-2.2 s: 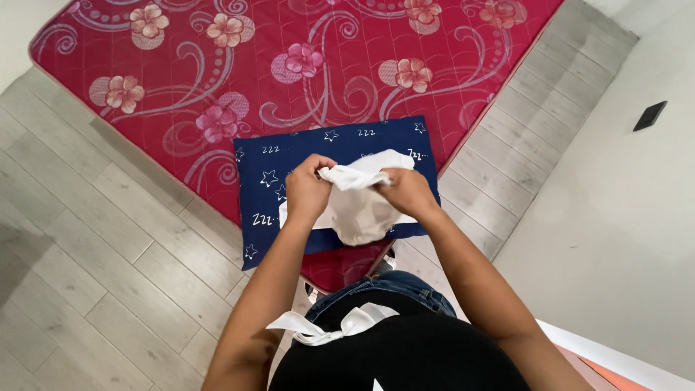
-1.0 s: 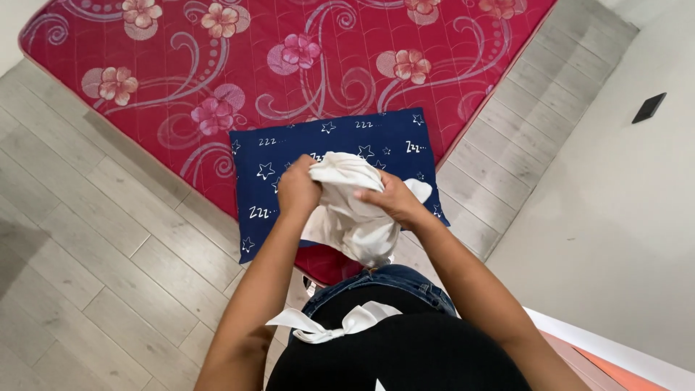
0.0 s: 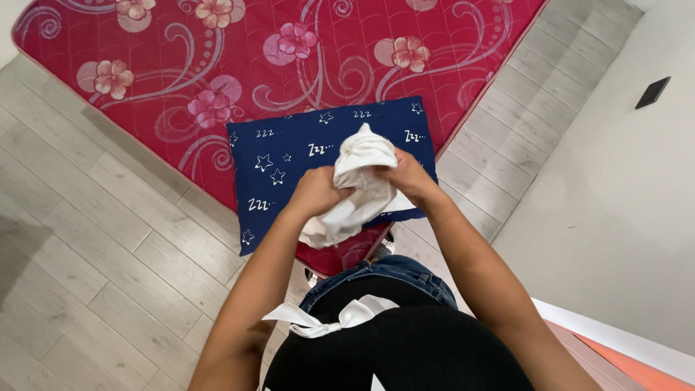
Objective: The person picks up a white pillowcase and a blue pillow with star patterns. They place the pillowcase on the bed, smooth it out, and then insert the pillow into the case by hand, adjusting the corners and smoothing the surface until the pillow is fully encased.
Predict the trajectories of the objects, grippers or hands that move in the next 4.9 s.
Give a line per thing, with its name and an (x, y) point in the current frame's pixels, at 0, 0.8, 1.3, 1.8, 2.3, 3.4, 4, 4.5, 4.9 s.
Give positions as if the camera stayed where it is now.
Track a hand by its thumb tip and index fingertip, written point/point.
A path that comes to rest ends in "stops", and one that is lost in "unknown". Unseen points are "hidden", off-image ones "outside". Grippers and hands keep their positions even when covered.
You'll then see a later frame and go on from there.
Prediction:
white pillowcase: (356, 187) (352, 184) (351, 187) (348, 182) (355, 188) (353, 181) (368, 157) (377, 160) (382, 164)
left hand: (352, 194)/(344, 181) (349, 182)/(345, 161) (345, 180)/(347, 172) (343, 174)/(337, 159) (355, 182)/(350, 169) (332, 143)/(320, 115) (303, 166)/(307, 157) (284, 151)/(296, 149) (296, 146)/(303, 141)
right hand: (368, 171)/(365, 153) (367, 181)/(371, 166) (366, 187)/(370, 171) (361, 184)/(360, 168) (368, 172)/(362, 157) (376, 160)/(366, 145) (416, 139)/(407, 128) (442, 148)/(432, 137) (446, 150)/(436, 142)

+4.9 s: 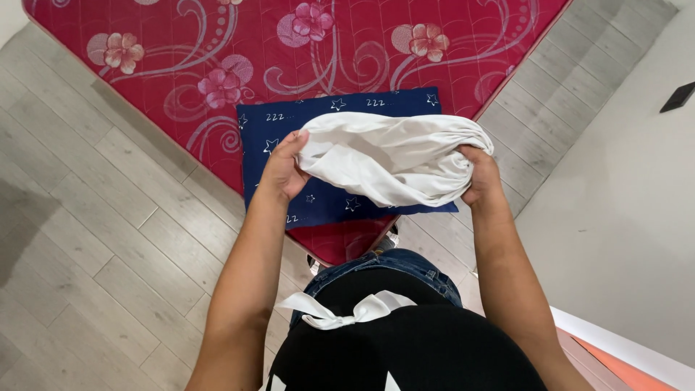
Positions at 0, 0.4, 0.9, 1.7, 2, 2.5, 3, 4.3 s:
white pillowcase: (393, 157) (390, 164) (388, 167) (386, 173) (383, 175) (385, 178) (381, 182) (373, 166)
left hand: (306, 134)/(314, 129) (293, 156)/(290, 150) (309, 155)/(310, 148) (319, 163)/(320, 163) (319, 167)/(319, 156) (324, 164)/(327, 166) (348, 189)/(336, 189) (359, 178)/(360, 166)
right hand: (461, 147)/(450, 137) (456, 151)/(446, 139) (453, 156)/(445, 146) (447, 160)/(440, 150) (441, 165)/(434, 153) (437, 164)/(431, 154) (420, 170)/(418, 162) (379, 185)/(381, 180)

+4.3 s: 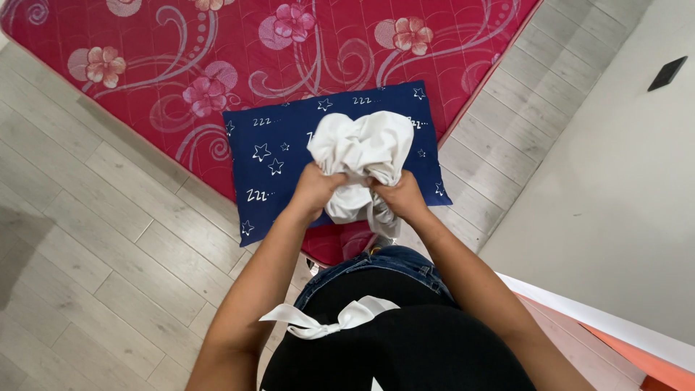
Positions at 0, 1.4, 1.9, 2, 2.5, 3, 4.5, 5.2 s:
white pillowcase: (362, 166) (359, 167) (357, 166) (358, 171) (363, 174) (359, 169) (355, 180) (359, 176)
left hand: (348, 179)/(348, 167) (350, 188)/(346, 172) (349, 183)/(351, 166) (346, 180)/(353, 166) (356, 198)/(350, 177) (348, 174)/(351, 159) (354, 187)/(366, 173) (347, 186)/(347, 167)
right hand: (369, 184)/(371, 179) (369, 179)/(381, 171) (362, 180)/(375, 170) (362, 184)/(372, 170) (374, 176)/(377, 170) (367, 180)/(374, 170) (363, 193)/(362, 174) (374, 181)/(385, 177)

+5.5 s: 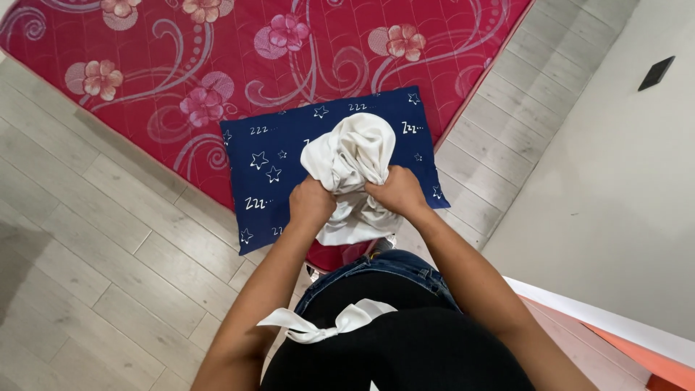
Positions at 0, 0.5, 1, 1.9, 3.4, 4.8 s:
white pillowcase: (352, 176) (357, 182) (364, 181) (354, 179) (363, 183) (410, 157)
left hand: (334, 195)/(324, 182) (352, 188)/(354, 173) (353, 192)/(362, 177) (349, 180)/(346, 161) (345, 180)/(339, 162) (381, 96)/(381, 83)
right hand: (368, 186)/(378, 181) (366, 182)/(371, 178) (373, 183)/(375, 172) (364, 186)/(369, 180) (402, 165)/(379, 162) (437, 226)/(437, 232)

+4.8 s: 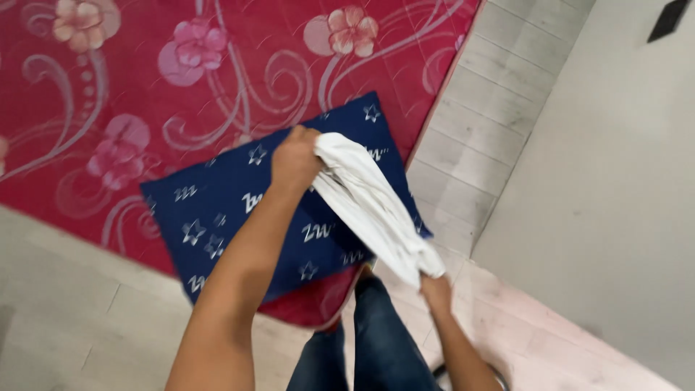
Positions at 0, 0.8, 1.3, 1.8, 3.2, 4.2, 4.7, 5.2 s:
white pillowcase: (375, 206) (319, 199) (298, 261) (352, 142) (342, 155) (337, 163) (357, 148) (365, 148)
blue pillow with star pattern: (299, 212) (269, 228) (287, 247) (287, 247) (287, 247) (272, 249) (276, 236) (284, 229)
left hand: (320, 151)/(316, 135) (261, 160)/(256, 161) (243, 232)/(234, 222) (303, 126)/(294, 116) (311, 144)/(317, 133) (277, 198)/(263, 168) (304, 157)/(308, 141) (305, 143)/(292, 129)
right hand: (420, 271)/(421, 274) (347, 245)/(331, 240) (351, 292)/(355, 283) (400, 176)/(418, 165) (324, 144)/(324, 132) (307, 145)/(308, 133) (313, 141)/(313, 131) (323, 145)/(318, 139)

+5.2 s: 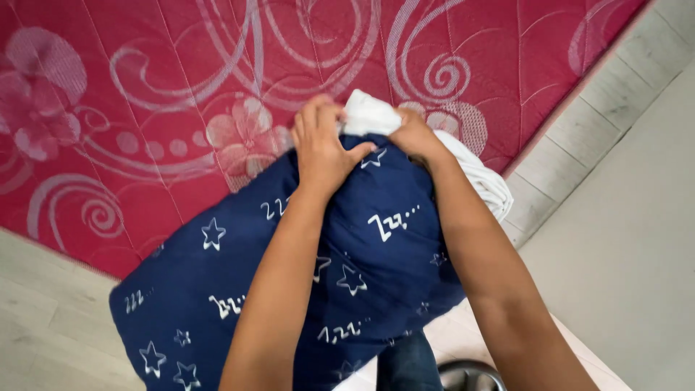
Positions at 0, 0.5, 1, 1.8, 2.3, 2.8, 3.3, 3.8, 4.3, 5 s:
white pillowcase: (447, 150) (451, 158) (426, 140) (391, 142) (389, 128) (437, 158) (461, 125) (439, 150) (456, 143) (440, 150)
blue pillow with star pattern: (315, 269) (302, 268) (306, 269) (306, 277) (308, 266) (329, 220) (316, 232) (313, 233) (316, 228) (318, 230)
left hand: (370, 144)/(352, 119) (369, 118)/(357, 113) (358, 116)/(348, 103) (307, 182)/(321, 167) (481, 292)/(493, 257) (473, 147)/(484, 121) (460, 207)/(480, 182) (451, 195)/(463, 175) (459, 173)/(464, 155) (467, 166)/(478, 145)
right hand: (383, 134)/(375, 121) (397, 148)/(385, 123) (374, 97)/(372, 99) (400, 83)/(404, 77) (464, 180)/(477, 169) (450, 187)/(456, 177) (472, 183)/(490, 182) (541, 175)/(537, 166) (517, 148)/(509, 142) (482, 181)/(470, 169)

